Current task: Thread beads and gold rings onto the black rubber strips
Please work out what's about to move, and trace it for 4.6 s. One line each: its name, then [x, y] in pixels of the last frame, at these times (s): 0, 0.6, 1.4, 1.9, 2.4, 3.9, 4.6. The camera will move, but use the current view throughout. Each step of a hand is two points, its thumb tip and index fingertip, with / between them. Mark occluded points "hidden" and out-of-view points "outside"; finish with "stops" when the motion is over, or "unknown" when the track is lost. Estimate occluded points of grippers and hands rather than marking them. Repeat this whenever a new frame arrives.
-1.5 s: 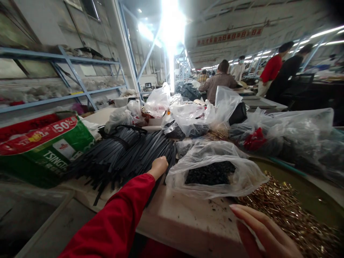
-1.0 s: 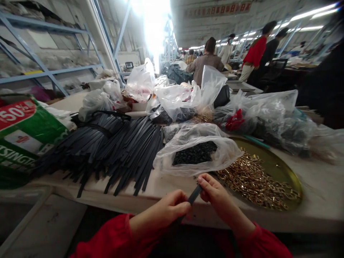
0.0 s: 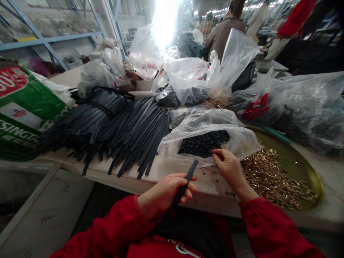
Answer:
black rubber strip: [183, 188] [192, 186] [191, 179] [189, 176] [193, 185] [197, 191] [191, 186]
small black bead: [213, 152] [207, 176] [204, 177] [200, 183] [201, 195] hidden [201, 185]
left hand: [189, 184]/[197, 180] [192, 191]/[196, 188] [188, 182]/[189, 185] [200, 185]/[198, 186] [200, 197]/[199, 198] [194, 197]/[194, 198] [188, 190]/[186, 197]
right hand: [213, 155]/[212, 153] [210, 178]/[212, 178] [206, 178]/[207, 177] [203, 184]/[203, 184] [200, 195]/[204, 198] [200, 192]/[198, 200] [203, 187]/[202, 186]

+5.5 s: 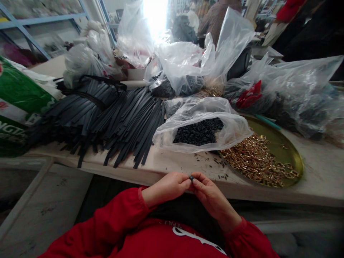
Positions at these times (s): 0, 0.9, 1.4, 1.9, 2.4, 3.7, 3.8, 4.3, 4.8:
black rubber strip: [189, 180] [194, 167] [199, 168] [204, 175] [202, 161] [186, 175] [185, 174] [185, 171] [187, 171]
gold ring: hidden hidden hidden hidden [216, 156] [199, 169] [197, 169] [200, 174] [201, 170]
left hand: [189, 182]/[189, 192] [192, 168]/[187, 177] [198, 169]/[195, 178] [200, 176]/[197, 186] [198, 166]/[197, 172] [183, 178]/[183, 184] [183, 177]/[184, 184] [181, 175]/[180, 183] [185, 175]/[185, 182]
right hand: [195, 181]/[194, 176] [224, 161]/[224, 161] [242, 150]/[240, 152] [236, 155]/[238, 156] [222, 157]/[216, 155] [200, 171]/[201, 166] [198, 172]/[199, 168] [201, 170]/[197, 165] [201, 170]/[197, 162]

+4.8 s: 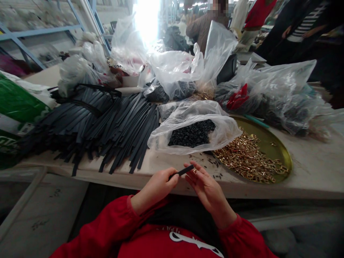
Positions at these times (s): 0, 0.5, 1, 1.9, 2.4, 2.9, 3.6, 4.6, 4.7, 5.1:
black rubber strip: [182, 172] [185, 176] [182, 176] [183, 175] [191, 170] [192, 170] [192, 177] [191, 179] stops
gold ring: [195, 171] [189, 180] [187, 182] [191, 169] [188, 170] [185, 171] [187, 178] [184, 180] stops
left hand: [180, 177]/[181, 184] [185, 181]/[187, 183] [184, 183]/[184, 187] [179, 177]/[177, 186] unknown
right hand: [195, 171]/[191, 163] [183, 183]/[180, 172] [184, 184]/[180, 182] [194, 171]/[191, 167] [200, 167]/[184, 165] [189, 176]/[185, 167] [193, 174]/[189, 180] [191, 179]/[188, 185] [190, 179]/[187, 184] [188, 179]/[186, 183]

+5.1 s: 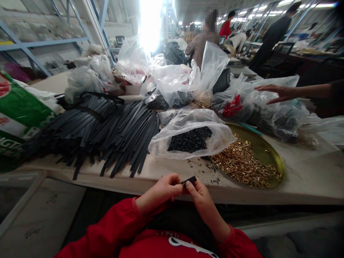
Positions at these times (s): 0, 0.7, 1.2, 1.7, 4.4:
black rubber strip: [188, 181] [184, 179] [183, 173] [176, 163] [168, 171]
left hand: [184, 188]/[182, 189] [179, 179]/[175, 183] [180, 176]/[183, 178] [176, 164]/[178, 168] [172, 175]/[172, 173]
right hand: [186, 183]/[185, 187] [183, 179]/[183, 180] [188, 168]/[187, 176] [193, 142]/[192, 143] [173, 171]/[172, 173]

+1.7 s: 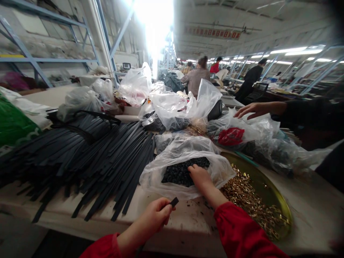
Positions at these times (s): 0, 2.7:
black rubber strip: [173, 204] [163, 218]
left hand: [173, 206]/[175, 211] [167, 225]/[168, 220]
right hand: [192, 172]/[190, 173] [170, 221]/[168, 220]

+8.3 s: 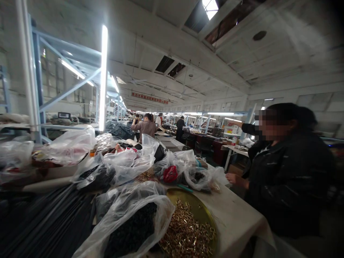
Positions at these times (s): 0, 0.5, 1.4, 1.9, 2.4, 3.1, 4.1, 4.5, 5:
right hand: [181, 217]/[176, 213] outside outside unknown

